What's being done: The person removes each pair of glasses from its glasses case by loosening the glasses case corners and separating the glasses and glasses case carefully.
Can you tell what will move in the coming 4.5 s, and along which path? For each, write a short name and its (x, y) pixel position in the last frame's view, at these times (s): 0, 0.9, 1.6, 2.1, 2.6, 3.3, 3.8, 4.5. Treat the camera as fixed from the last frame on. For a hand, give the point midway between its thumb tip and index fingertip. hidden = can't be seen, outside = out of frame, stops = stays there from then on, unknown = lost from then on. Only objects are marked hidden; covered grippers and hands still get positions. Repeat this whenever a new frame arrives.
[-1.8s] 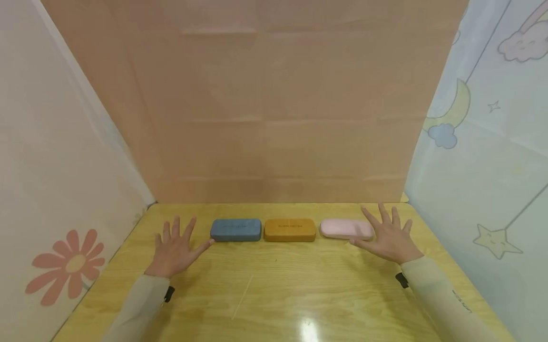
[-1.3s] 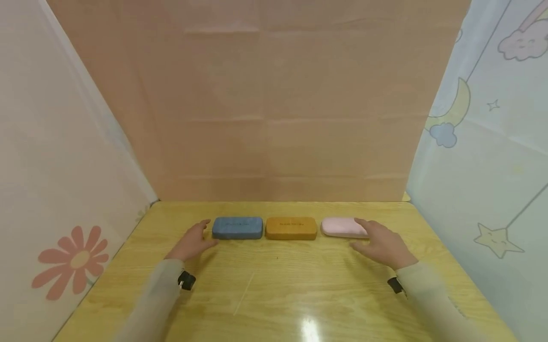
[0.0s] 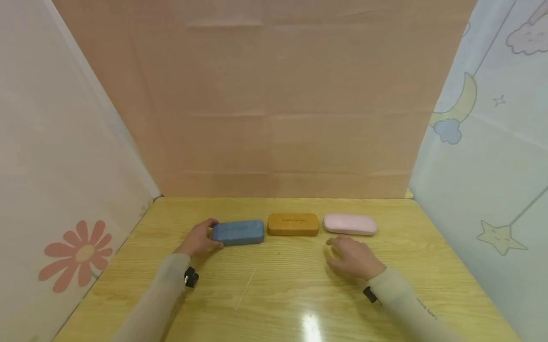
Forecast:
blue glasses case: (238, 233) (259, 249) (293, 255) (296, 256) (296, 256) stops
left hand: (223, 236) (244, 252) (277, 261) (279, 260) (279, 256) stops
right hand: (334, 255) (327, 257) (312, 260) (314, 261) (313, 257) (314, 251) (316, 244) (315, 251)

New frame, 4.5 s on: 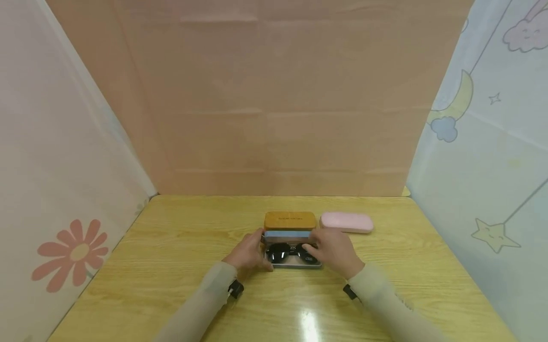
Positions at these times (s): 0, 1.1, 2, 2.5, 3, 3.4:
black aviator sunglasses: (292, 253) (293, 252) (294, 253) (296, 251) (308, 251) (329, 247)
right hand: (311, 250) (303, 255) (304, 257) (308, 255) (319, 258) (339, 255)

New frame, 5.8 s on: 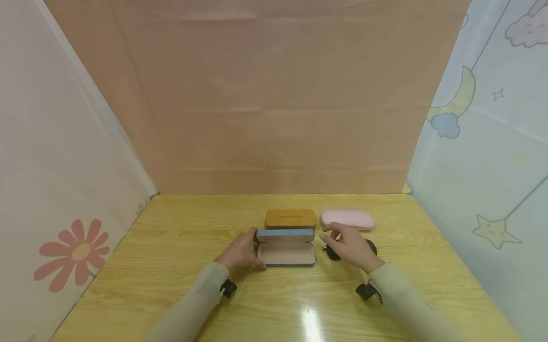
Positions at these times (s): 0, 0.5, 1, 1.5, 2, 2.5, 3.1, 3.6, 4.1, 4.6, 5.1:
blue glasses case: (286, 248) (288, 247) (289, 248) (288, 250) (289, 250) (288, 250) (288, 248) (289, 251) (283, 253) (269, 252) (249, 244)
left hand: (269, 255) (274, 249) (272, 241) (272, 242) (272, 244) (270, 243) (270, 249) (271, 254) (267, 257) (251, 257) (232, 247)
right hand: (326, 236) (312, 231) (312, 234) (312, 236) (312, 238) (312, 242) (312, 251) (313, 259) stops

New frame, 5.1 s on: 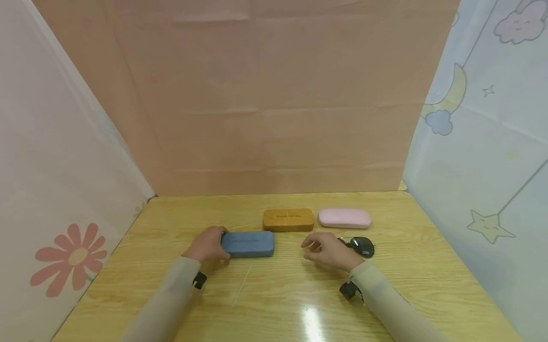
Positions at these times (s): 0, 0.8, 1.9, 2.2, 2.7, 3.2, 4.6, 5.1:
blue glasses case: (247, 244) (231, 227) (230, 221) stops
orange-brown glasses case: (288, 219) (288, 219) (287, 220) (287, 225) (284, 236) (282, 248) stops
left hand: (231, 248) (214, 230) (213, 223) (214, 223) (255, 234) (270, 254) stops
right hand: (307, 256) (310, 250) (304, 227) (305, 233) (305, 244) (305, 255) (300, 254) (300, 248)

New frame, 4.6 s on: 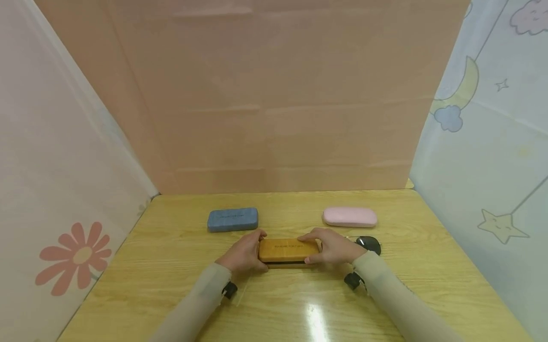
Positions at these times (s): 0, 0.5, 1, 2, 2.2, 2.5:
right hand: (305, 254) (305, 248) (305, 242) (310, 245) (300, 250) (295, 251)

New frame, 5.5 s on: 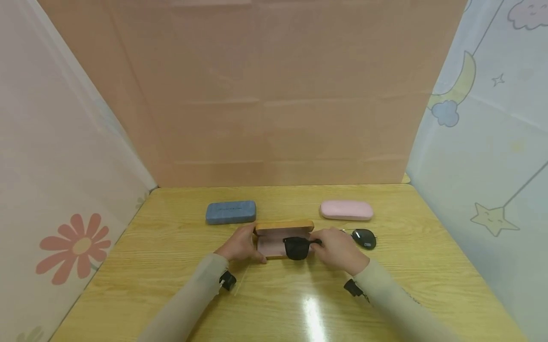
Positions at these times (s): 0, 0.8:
black square-framed sunglasses: (313, 247) (354, 259)
right hand: (314, 247) (357, 259)

